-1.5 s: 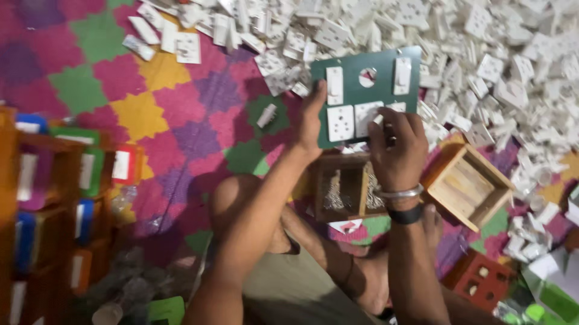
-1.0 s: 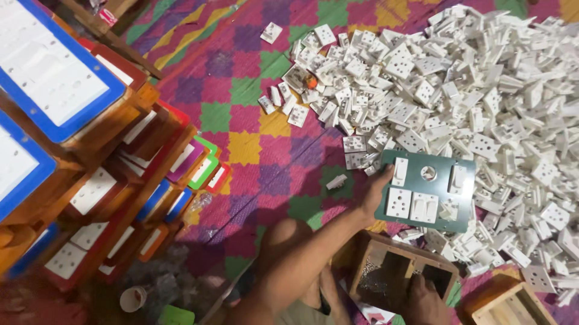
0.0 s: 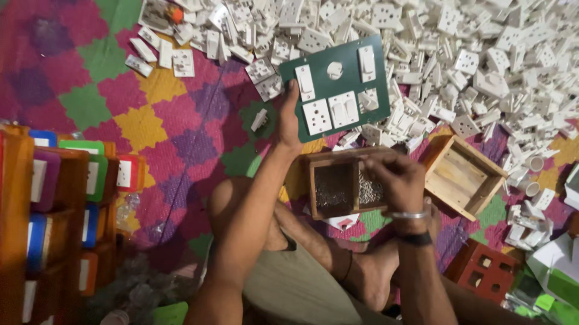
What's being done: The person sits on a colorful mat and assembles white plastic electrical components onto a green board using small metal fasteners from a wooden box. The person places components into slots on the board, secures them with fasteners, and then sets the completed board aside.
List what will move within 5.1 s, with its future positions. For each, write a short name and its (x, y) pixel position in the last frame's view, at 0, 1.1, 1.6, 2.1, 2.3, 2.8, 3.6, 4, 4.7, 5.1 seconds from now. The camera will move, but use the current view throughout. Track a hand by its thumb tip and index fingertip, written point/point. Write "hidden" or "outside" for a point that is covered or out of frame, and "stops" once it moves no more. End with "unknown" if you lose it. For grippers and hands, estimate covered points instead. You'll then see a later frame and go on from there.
green switchboard panel with white switches: (336, 88) (346, 90) (336, 91) (333, 95) (340, 100) (342, 97) (334, 91) (341, 98) (350, 104) (357, 110)
left hand: (293, 84)/(314, 74) (301, 84)/(321, 75) (291, 83)/(317, 74) (291, 86)/(315, 76) (298, 89)/(323, 82) (301, 90)/(317, 84) (291, 84)/(311, 78) (299, 88)/(316, 83) (310, 92)/(325, 85) (318, 95)/(332, 90)
right hand: (371, 163)/(371, 160) (364, 122)/(365, 127) (358, 183)/(357, 177) (367, 167)/(371, 163) (356, 154)/(359, 150) (354, 139)/(351, 133) (367, 173)/(372, 171) (360, 182)/(366, 177) (389, 142)/(390, 134) (380, 131)/(379, 124)

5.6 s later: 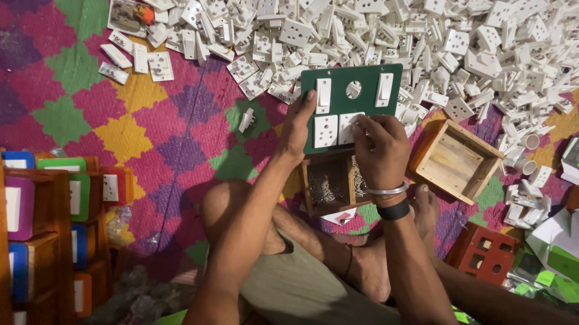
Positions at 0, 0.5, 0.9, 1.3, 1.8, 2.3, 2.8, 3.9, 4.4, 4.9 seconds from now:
green switchboard panel with white switches: (352, 107) (349, 104) (349, 108) (346, 120) (346, 108) (358, 105) (358, 105) (337, 87) (329, 94) (339, 99)
left hand: (311, 94)/(326, 87) (310, 94)/(325, 88) (308, 94)/(323, 87) (313, 104)/(325, 99) (304, 93)/(319, 85) (318, 91)/(331, 88) (319, 94)/(332, 92) (294, 80)/(308, 76) (289, 82)/(306, 73) (301, 88)/(314, 79)
right hand: (357, 126)/(360, 117) (352, 126)/(352, 122) (366, 123)/(367, 114) (353, 140)/(352, 137) (392, 116)/(401, 115) (374, 119)/(376, 109) (374, 120)/(376, 116) (355, 175)/(355, 169) (367, 164)/(360, 148) (368, 124)/(366, 123)

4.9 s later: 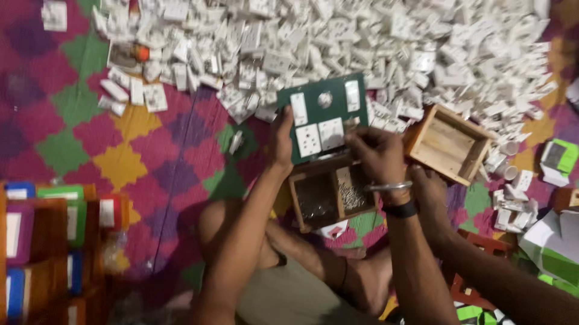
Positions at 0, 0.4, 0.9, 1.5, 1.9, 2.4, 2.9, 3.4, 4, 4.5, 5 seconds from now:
green switchboard panel with white switches: (323, 116) (326, 117) (322, 114) (315, 118) (318, 114) (327, 129) (324, 127) (324, 130) (323, 132) (327, 134) (326, 136)
left hand: (287, 109)/(299, 101) (292, 109)/(305, 104) (284, 109)/(298, 100) (279, 112)/(292, 101) (282, 107)/(297, 99) (322, 130)/(302, 105) (321, 134)/(294, 104) (320, 137)/(293, 104) (319, 140)/(294, 105) (320, 143)/(296, 111) (319, 145)/(296, 114)
right hand: (350, 137)/(348, 137) (336, 132)/(338, 128) (329, 124)/(329, 119) (322, 128)/(325, 123) (337, 125)/(349, 112) (374, 133)/(361, 142) (369, 132)/(367, 132) (367, 135)/(357, 145) (367, 137)/(358, 146) (370, 139)/(362, 150) (366, 139)/(361, 151)

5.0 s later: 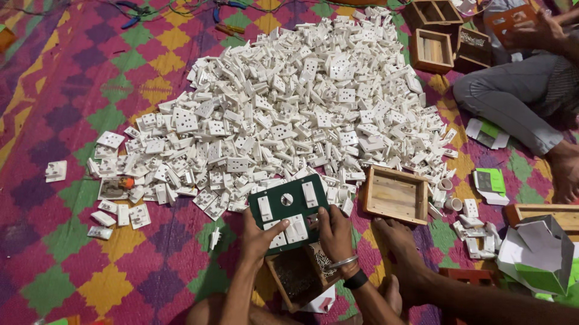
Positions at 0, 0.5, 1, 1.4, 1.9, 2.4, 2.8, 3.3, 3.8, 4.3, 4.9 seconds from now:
green switchboard panel with white switches: (289, 213) (287, 208) (283, 204) (282, 210) (286, 210) (285, 213) (289, 206) (287, 208) (285, 205) (300, 201) (259, 196)
left hand: (286, 222)/(263, 202) (281, 217)/(258, 192) (277, 216)/(257, 197) (278, 218)/(253, 195) (281, 218)/(258, 198) (282, 222)/(259, 202) (284, 217)/(255, 194) (282, 217)/(250, 200) (280, 214)/(241, 204) (320, 242)/(315, 207) (228, 219)/(239, 196)
right hand: (320, 208)/(321, 219) (323, 203)/(323, 212) (315, 200)/(315, 212) (316, 205)/(314, 211) (316, 209)/(315, 211) (315, 211)/(314, 213) (320, 205)/(326, 192) (306, 210)/(317, 198) (312, 209)/(316, 186) (323, 173)/(310, 172) (298, 235)/(302, 234)

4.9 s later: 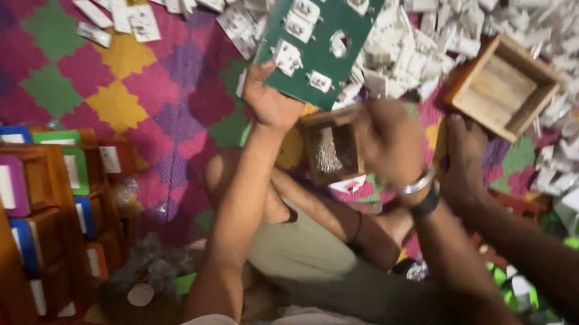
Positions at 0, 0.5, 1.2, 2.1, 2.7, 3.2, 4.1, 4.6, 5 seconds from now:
green switchboard panel with white switches: (318, 41) (321, 31) (327, 32) (334, 35) (323, 33) (325, 34) (327, 39) stops
left hand: (266, 66)/(286, 33) (274, 51)/(306, 24) (277, 57)/(307, 32) (289, 65)/(313, 41) (272, 63)/(300, 38) (273, 61)/(305, 38) (279, 62)/(304, 39) stops
right hand: (360, 117)/(364, 117) (326, 164)/(320, 152) (357, 87)/(358, 83) (340, 35)/(344, 31) (343, 61)/(331, 45) (340, 63)/(327, 57) (336, 69)/(324, 48) (333, 67)/(335, 29) (330, 75)/(335, 41)

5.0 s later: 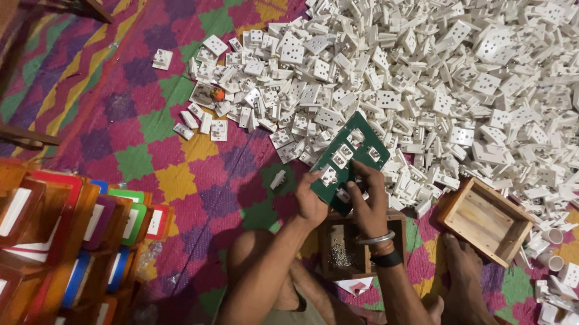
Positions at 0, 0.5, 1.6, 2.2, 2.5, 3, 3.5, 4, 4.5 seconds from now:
left hand: (316, 172)/(334, 161) (315, 172)/(333, 163) (310, 172)/(332, 159) (317, 172)/(339, 165) (321, 174)/(344, 169) (323, 174)/(340, 165) (323, 170)/(336, 162) (330, 169)/(341, 165) (344, 179)/(340, 165)
right hand: (350, 186)/(356, 164) (348, 184)/(356, 161) (340, 254)/(337, 246) (359, 175)/(358, 170) (358, 172)/(357, 171) (354, 170)/(352, 169) (350, 165)/(356, 174) (350, 167)/(351, 170) (348, 165)/(353, 166)

